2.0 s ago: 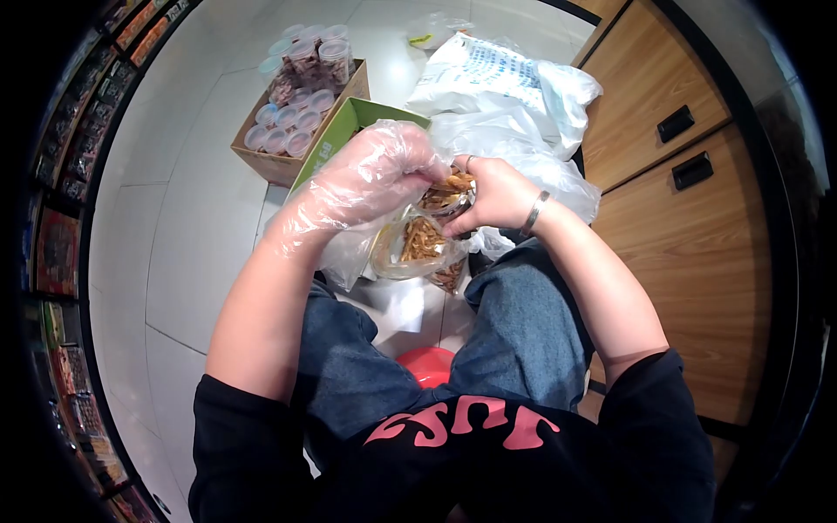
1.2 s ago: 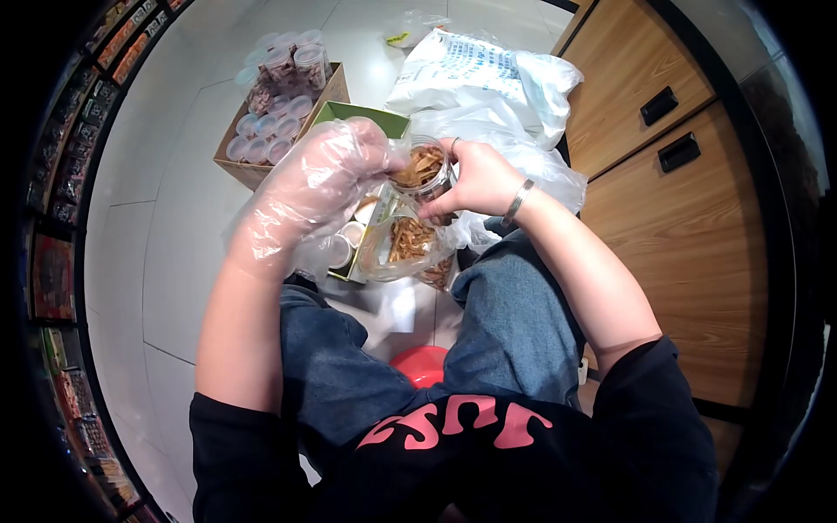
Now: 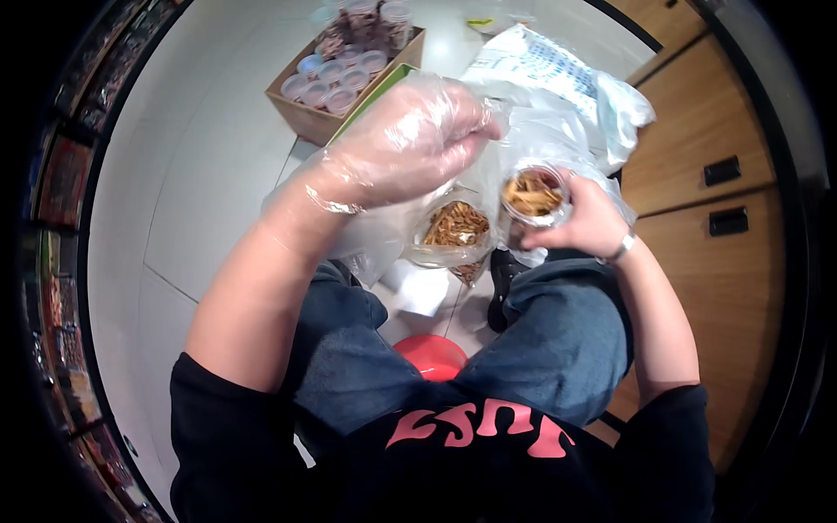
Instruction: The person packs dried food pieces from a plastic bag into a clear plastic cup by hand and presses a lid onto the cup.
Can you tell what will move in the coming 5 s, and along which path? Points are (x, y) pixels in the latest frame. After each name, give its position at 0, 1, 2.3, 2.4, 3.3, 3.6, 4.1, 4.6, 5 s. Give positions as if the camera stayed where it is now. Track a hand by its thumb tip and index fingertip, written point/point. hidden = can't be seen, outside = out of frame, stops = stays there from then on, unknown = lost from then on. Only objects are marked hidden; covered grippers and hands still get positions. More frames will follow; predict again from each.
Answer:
clear plastic cup of dried food: (532, 201) (542, 210) (551, 207) (551, 208) (552, 191) (554, 205) (518, 255) (516, 212) (463, 282)
pale yellow dried food strip: hidden hidden hidden hidden hidden hidden (525, 254) (517, 195) (461, 284)
left hand: (476, 140)/(494, 131) (391, 313)/(390, 312) (438, 267)/(438, 265) (438, 266)/(438, 265) (461, 274)/(463, 273) (495, 243)/(509, 244) (504, 242)/(517, 238) (486, 104)/(513, 105) (260, 79)/(252, 64)
right hand: (528, 243)/(530, 179) (552, 235)/(526, 181) (555, 229)/(537, 182) (556, 230)/(537, 183) (557, 225)/(545, 169) (565, 240)/(546, 183) (526, 302)/(516, 234) (515, 264)/(505, 178) (472, 329)/(459, 245)

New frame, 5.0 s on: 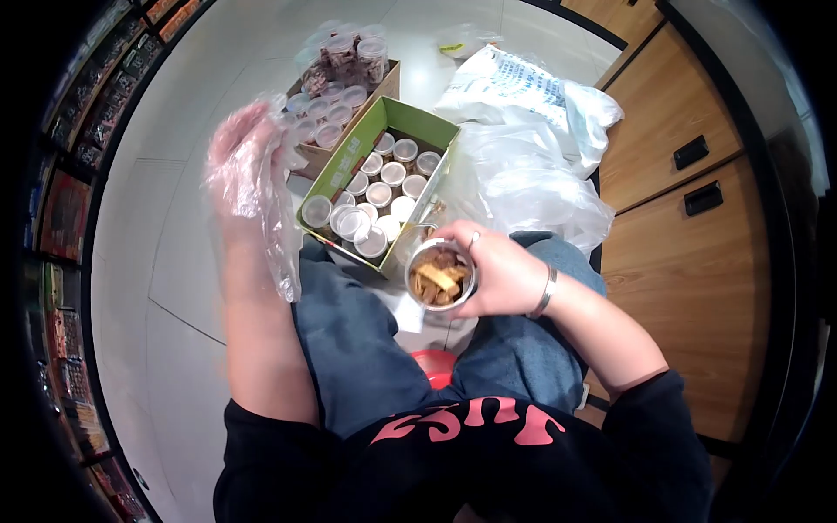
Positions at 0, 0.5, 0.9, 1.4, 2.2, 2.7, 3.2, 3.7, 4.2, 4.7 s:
clear plastic cup of dried food: (439, 275) (439, 298) (439, 298) (439, 298) (436, 299) (435, 301) (433, 307) (433, 311) (431, 305) (436, 320)
translucent round plastic lid: (353, 225) (353, 225) hidden hidden (432, 296) (432, 298) (430, 305) (431, 309) (430, 303) (431, 319)
pale yellow dried food strip: (438, 277) (438, 298) (438, 298) (438, 298) hidden hidden hidden hidden hidden hidden
left hand: (264, 119)/(255, 107) (276, 173)/(281, 164) (275, 176)/(279, 166) (285, 173)/(286, 163) (291, 176)/(295, 164) (294, 175)/(297, 163) (300, 174)/(300, 162) (300, 173)/(300, 162) (304, 174)/(303, 164) (313, 172)/(313, 161)
right hand: (452, 316)/(432, 243) (443, 272)/(427, 223) (352, 239)/(337, 235) (357, 238)/(344, 220) (430, 328)/(431, 264) (464, 322)/(395, 302) (433, 354)/(401, 290) (450, 325)/(414, 315) (423, 341)/(453, 279) (463, 339)/(418, 297)

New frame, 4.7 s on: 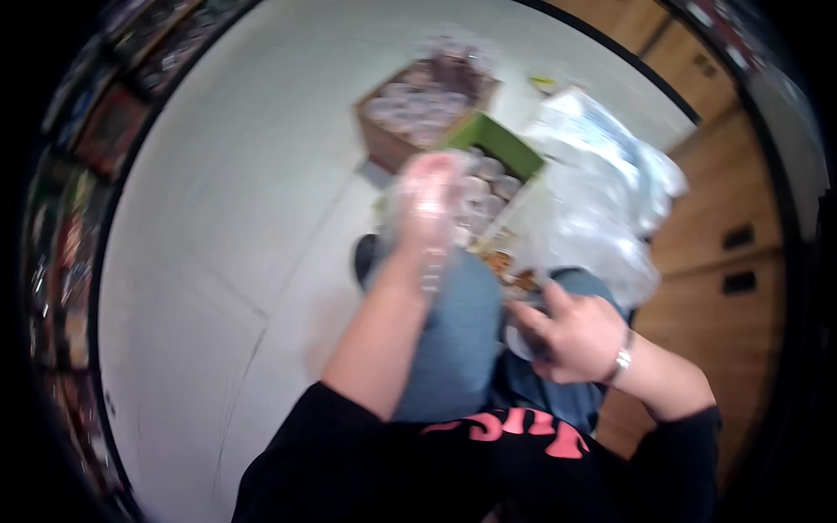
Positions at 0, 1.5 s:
clear plastic cup of dried food: (523, 335) (434, 184)
translucent round plastic lid: (524, 332) (436, 178)
left hand: (453, 166)/(450, 155) (328, 117)/(332, 121)
right hand: (548, 356)/(523, 310) (432, 193)/(444, 165)

